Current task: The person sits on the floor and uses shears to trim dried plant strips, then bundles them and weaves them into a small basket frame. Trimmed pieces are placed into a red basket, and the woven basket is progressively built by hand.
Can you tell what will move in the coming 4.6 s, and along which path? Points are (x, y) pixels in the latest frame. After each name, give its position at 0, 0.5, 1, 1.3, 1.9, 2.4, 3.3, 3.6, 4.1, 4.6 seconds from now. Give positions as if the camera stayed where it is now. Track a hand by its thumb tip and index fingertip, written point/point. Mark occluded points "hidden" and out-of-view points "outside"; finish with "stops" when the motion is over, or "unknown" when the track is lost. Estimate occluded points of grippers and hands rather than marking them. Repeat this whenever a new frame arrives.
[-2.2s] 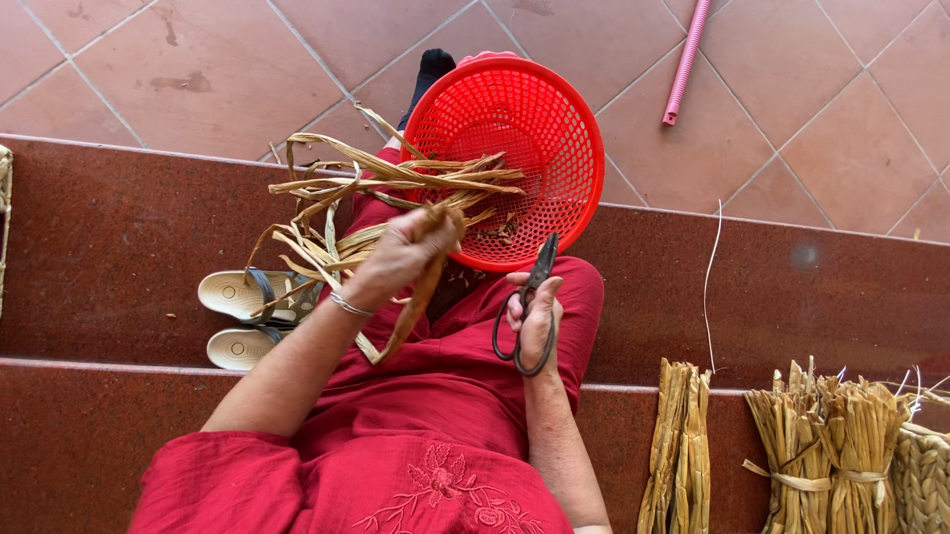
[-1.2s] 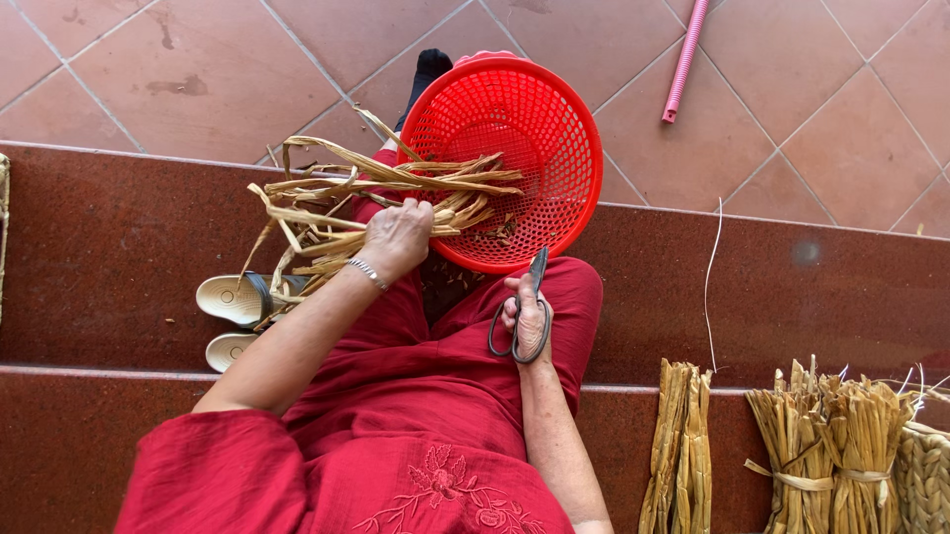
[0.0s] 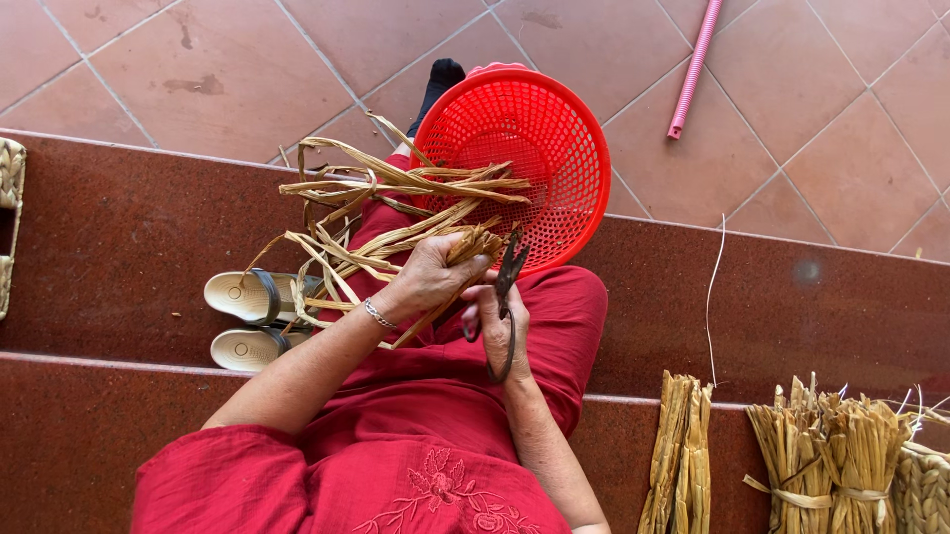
black metal shears: (505, 294) (499, 310) (495, 315) (501, 312) stops
left hand: (486, 261)/(491, 260) (485, 259)/(486, 258) (477, 256)/(482, 248) (478, 253)/(484, 243) (483, 261)/(478, 259) (481, 256)/(477, 252) (484, 260)/(479, 262) (487, 264)/(481, 266) (486, 265)/(483, 270) (484, 269)/(482, 277)
right hand: (487, 289)/(478, 278) (487, 302)/(487, 273) (477, 300)/(483, 294) (493, 304)/(487, 272) (491, 299)/(482, 285) (492, 300)/(478, 289) (490, 302)/(481, 288) (494, 301)/(482, 291) (498, 300)/(484, 287) (501, 305)/(485, 290)

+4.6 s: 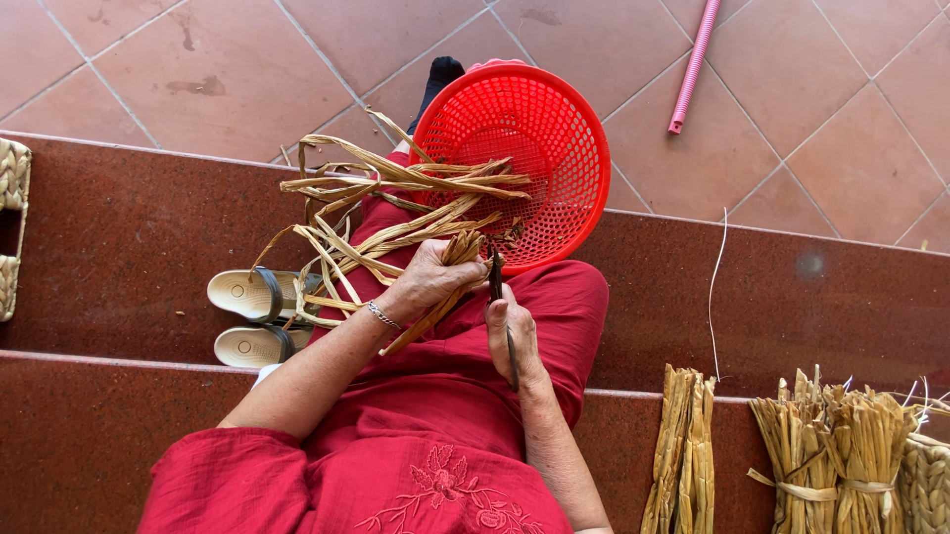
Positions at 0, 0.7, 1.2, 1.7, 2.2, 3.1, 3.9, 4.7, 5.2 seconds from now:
black metal shears: (500, 304) (526, 297) (536, 301) (532, 303) (535, 283) (535, 287) (502, 291) (490, 305) (490, 305)
thick bunch of dried plant strips: (433, 274) (439, 283) (403, 232) (379, 241) (373, 311) (420, 277) (424, 269) stops
left hand: (484, 266)/(481, 275) (485, 281)/(492, 272) (448, 215)/(453, 209) (434, 232)/(432, 230) (435, 307)/(422, 300) (482, 276)/(477, 270) (473, 258)/(475, 258) (474, 258)/(471, 266) (475, 255)/(473, 257)
right hand: (501, 303)/(485, 287) (498, 286)/(502, 282) (514, 287)/(514, 285) (516, 291)/(514, 288) (523, 264)/(520, 257) (493, 283)/(515, 255) (490, 288)/(476, 273) (483, 297)/(471, 290) (485, 299)/(472, 286)

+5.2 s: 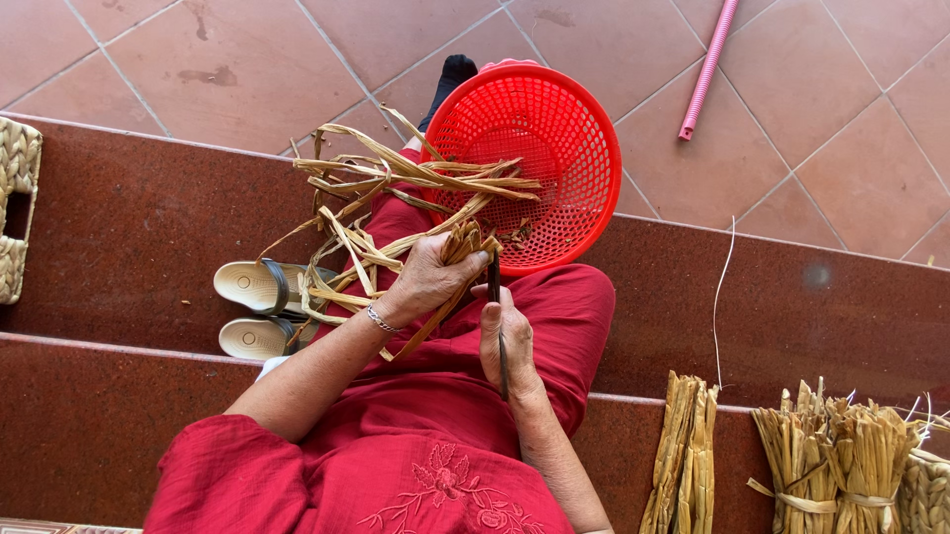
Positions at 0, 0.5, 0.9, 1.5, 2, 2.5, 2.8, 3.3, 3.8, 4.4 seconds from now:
black metal shears: (497, 309) (496, 309) (497, 309) (500, 305) (513, 295) (523, 299) (521, 303) (539, 285) (505, 300) (512, 302)
thick bunch of dried plant strips: (436, 270) (437, 272) (439, 275) (442, 282) (440, 285) (401, 236) (371, 232) (379, 314) (432, 267) (442, 268)
left hand: (484, 258)/(482, 261) (485, 261)/(484, 261) (488, 264)/(483, 270) (489, 272)/(487, 272) (487, 278)/(485, 278) (454, 223)/(439, 205) (437, 228)/(437, 229) (445, 323)/(428, 317) (487, 258)/(477, 252) (489, 255)/(484, 256)
right hand: (494, 303)/(479, 289) (490, 308)/(483, 286) (493, 307)/(481, 291) (495, 308)/(489, 289) (523, 301)/(492, 292) (513, 283)/(499, 285) (505, 289)/(497, 290) (527, 270)/(524, 264) (478, 301)/(470, 287) (508, 294)/(491, 280)

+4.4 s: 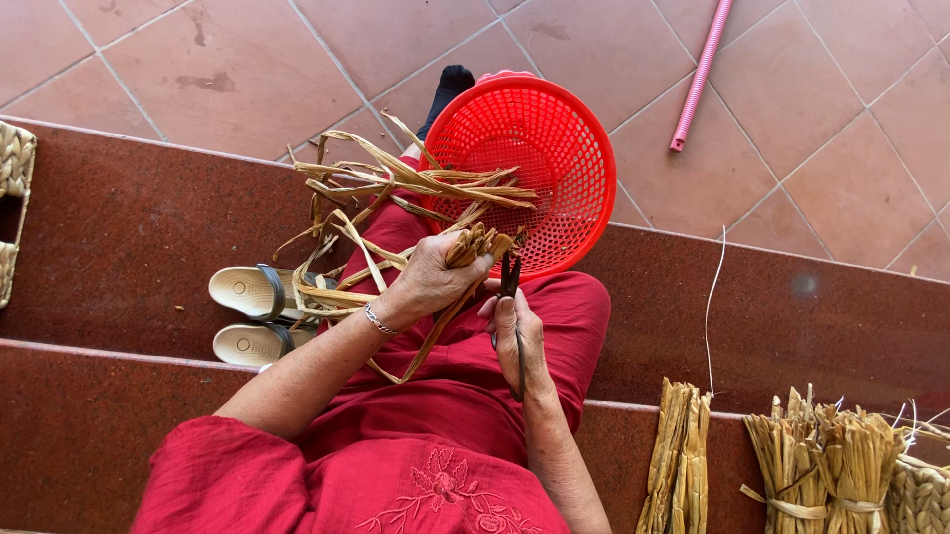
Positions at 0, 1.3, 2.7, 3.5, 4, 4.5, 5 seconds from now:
black metal shears: (511, 304) (505, 310) (513, 296) (506, 263) (499, 263) (514, 265) (514, 265)
thick bunch of dried plant strips: (442, 270) (449, 279) (323, 210) (189, 39) outside (524, 14) (646, 124)
left hand: (488, 257)/(483, 258) (496, 267)/(489, 272) (373, 198)/(366, 169) (285, 52)/(268, 41) outside unknown
right hand: (507, 296)/(489, 283) (502, 303)/(486, 301) (483, 301)/(505, 280) (500, 274)/(520, 249) (509, 267)/(515, 264) (576, 229)/(695, 115) (620, 290)/(624, 260)

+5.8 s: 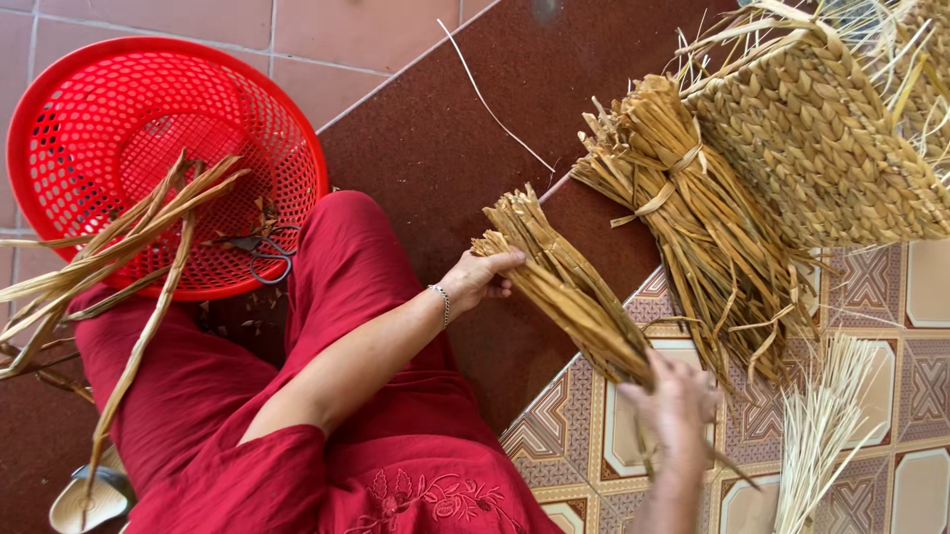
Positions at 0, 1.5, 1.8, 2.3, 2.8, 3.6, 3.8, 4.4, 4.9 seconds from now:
black metal shears: (255, 251) (255, 251) (265, 271) (282, 255) (323, 219) (319, 239) (321, 244) (309, 269) (242, 318)
thick bunch of dried plant strips: (572, 309) (486, 294) stops
small loose bunch of dried plant strips: (111, 249) (116, 257) (118, 279) (141, 298) (129, 339) (145, 407) (135, 405) (128, 407) (128, 407)
left hand: (520, 255)/(520, 258) (152, 250)/(115, 234) (226, 281)/(126, 226) (171, 290)/(135, 255) (152, 334)/(137, 314) (175, 420)/(127, 387) (178, 391)/(127, 363) (135, 321)/(130, 327) (150, 375)/(153, 380)
right hand: (620, 391)/(640, 358) (406, 257)/(407, 241) (290, 278)/(287, 261) (303, 260)/(292, 244) (336, 221)/(318, 204) (332, 230)/(315, 233) (334, 232)/(317, 235) (318, 253)/(304, 257) (255, 316)/(240, 302)

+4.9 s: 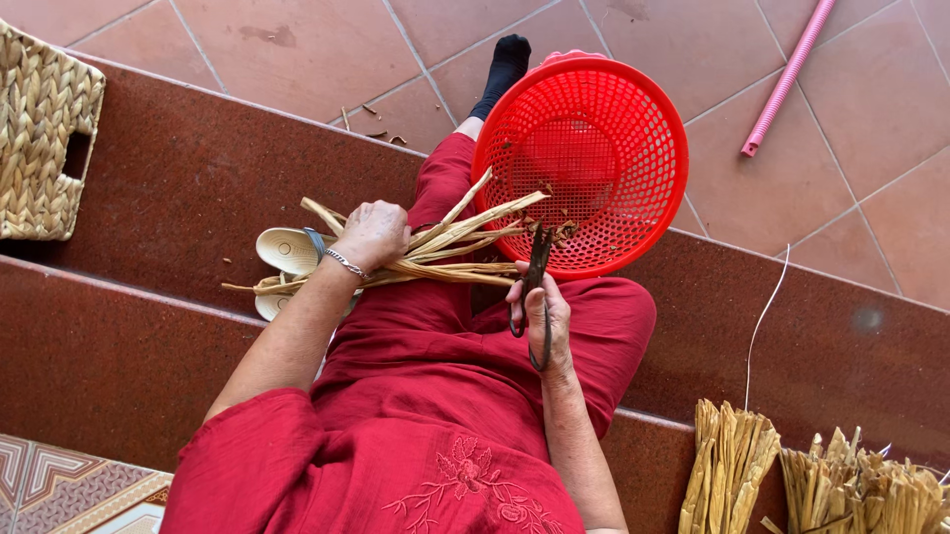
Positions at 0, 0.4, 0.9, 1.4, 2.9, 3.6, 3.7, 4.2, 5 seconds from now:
black metal shears: (534, 285) (505, 288) (463, 260) (522, 254) (604, 282) (544, 300) (542, 299) (536, 298) (531, 293)
single dried plant strip: hidden hidden hidden hidden (508, 285) (495, 259) stops
left hand: (406, 229)/(398, 230) (410, 207)/(410, 211) (419, 221)/(411, 205) (379, 202)/(372, 185) (460, 304)/(472, 274) (524, 252)/(524, 258) (524, 252)/(524, 257) (525, 253)/(531, 254) (525, 255)/(525, 260)
right hand: (538, 291)/(520, 263) (488, 286)/(493, 259) (449, 256)/(447, 254) (534, 240)/(500, 243) (569, 274)/(587, 253) (542, 302)/(530, 272) (536, 300)/(527, 273) (531, 300)/(521, 274) (528, 303)/(523, 276)

